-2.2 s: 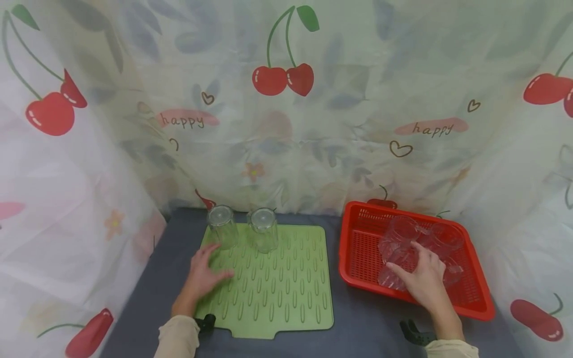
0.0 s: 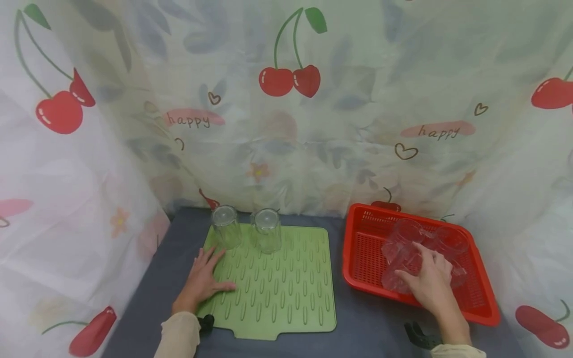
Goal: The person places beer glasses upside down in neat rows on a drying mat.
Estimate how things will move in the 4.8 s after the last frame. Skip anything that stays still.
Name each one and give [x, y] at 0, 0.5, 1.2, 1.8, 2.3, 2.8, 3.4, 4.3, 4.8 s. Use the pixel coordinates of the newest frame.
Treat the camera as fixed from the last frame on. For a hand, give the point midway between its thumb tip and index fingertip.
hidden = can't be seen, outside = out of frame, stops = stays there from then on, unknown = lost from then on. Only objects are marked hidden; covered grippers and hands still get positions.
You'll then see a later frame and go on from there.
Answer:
clear ribbed beer mug: [405, 271] [407, 268] [401, 258] [394, 256] [388, 248] [375, 249] [366, 249] [348, 252] [335, 253]
right hand: [402, 256] [404, 252] [407, 240] [404, 242] [406, 240] [395, 240] [388, 239] [369, 240] [358, 241]

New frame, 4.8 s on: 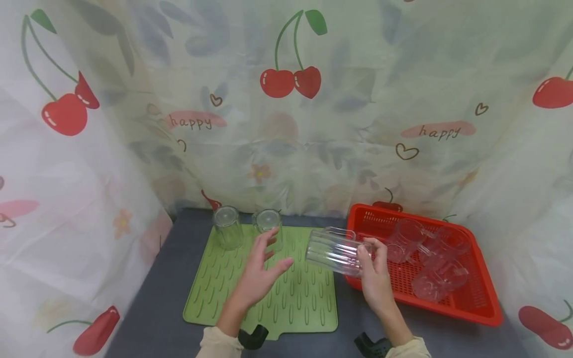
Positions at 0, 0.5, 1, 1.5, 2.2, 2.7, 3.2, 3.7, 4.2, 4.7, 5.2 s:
clear ribbed beer mug: [337, 253] [322, 257] [314, 258] [311, 258] [307, 253] [302, 247] [298, 235] [304, 232] [307, 232] stops
left hand: [286, 240] [300, 238] [304, 239] [305, 243] [303, 243] [301, 235] [303, 225] [313, 224] [318, 224] stops
right hand: [359, 241] [344, 243] [337, 243] [333, 242] [329, 240] [327, 244] [344, 242] [357, 242] [375, 239] [384, 237] [391, 238]

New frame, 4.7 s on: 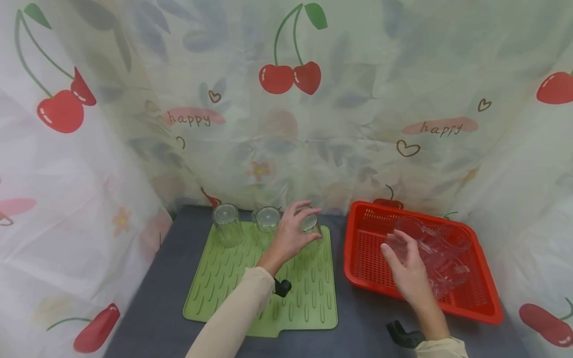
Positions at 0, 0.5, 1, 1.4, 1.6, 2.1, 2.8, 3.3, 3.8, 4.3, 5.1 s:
left hand: [320, 221] [320, 220] [322, 220] [324, 222] [326, 223] [327, 223] [323, 224] [321, 233] [310, 233] [290, 232] [248, 241]
right hand: [384, 235] [391, 236] [398, 235] [400, 236] [400, 236] [401, 237] [404, 237] [413, 237] [418, 238] [424, 241] [428, 247]

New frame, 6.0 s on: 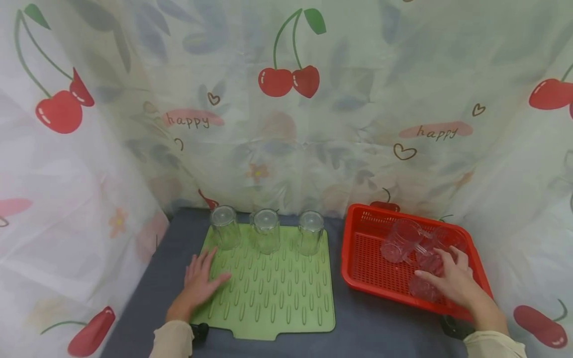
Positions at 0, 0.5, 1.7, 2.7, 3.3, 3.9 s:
clear ribbed beer mug: [432, 277] [432, 277] [432, 276] [420, 258] [412, 251] [393, 246]
right hand: [422, 256] [421, 257] [428, 262] [420, 245] [417, 241] [408, 237]

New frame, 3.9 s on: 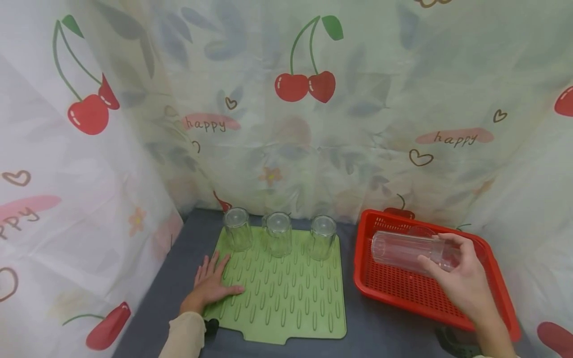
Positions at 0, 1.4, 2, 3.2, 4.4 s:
clear ribbed beer mug: [409, 252] [364, 256] [345, 258] [312, 259] [299, 265]
right hand: [424, 243] [380, 247] [360, 250] [328, 251] [313, 257]

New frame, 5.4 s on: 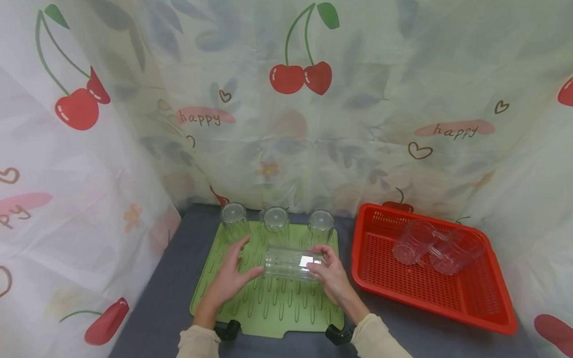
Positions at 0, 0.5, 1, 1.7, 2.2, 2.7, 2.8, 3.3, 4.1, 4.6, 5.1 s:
clear ribbed beer mug: [295, 264] [293, 264] [292, 266] [290, 265] [284, 263] [279, 263] [278, 263] [271, 264] [251, 256] [235, 256] [231, 259]
left hand: [258, 247] [267, 245] [276, 249] [281, 249] [278, 247] [273, 245] [272, 246] [269, 246] [252, 240] [245, 244] [242, 247]
right hand: [309, 254] [308, 255] [309, 257] [307, 254] [301, 259] [296, 259] [295, 260] [297, 264] [305, 264] [315, 260] [330, 256]

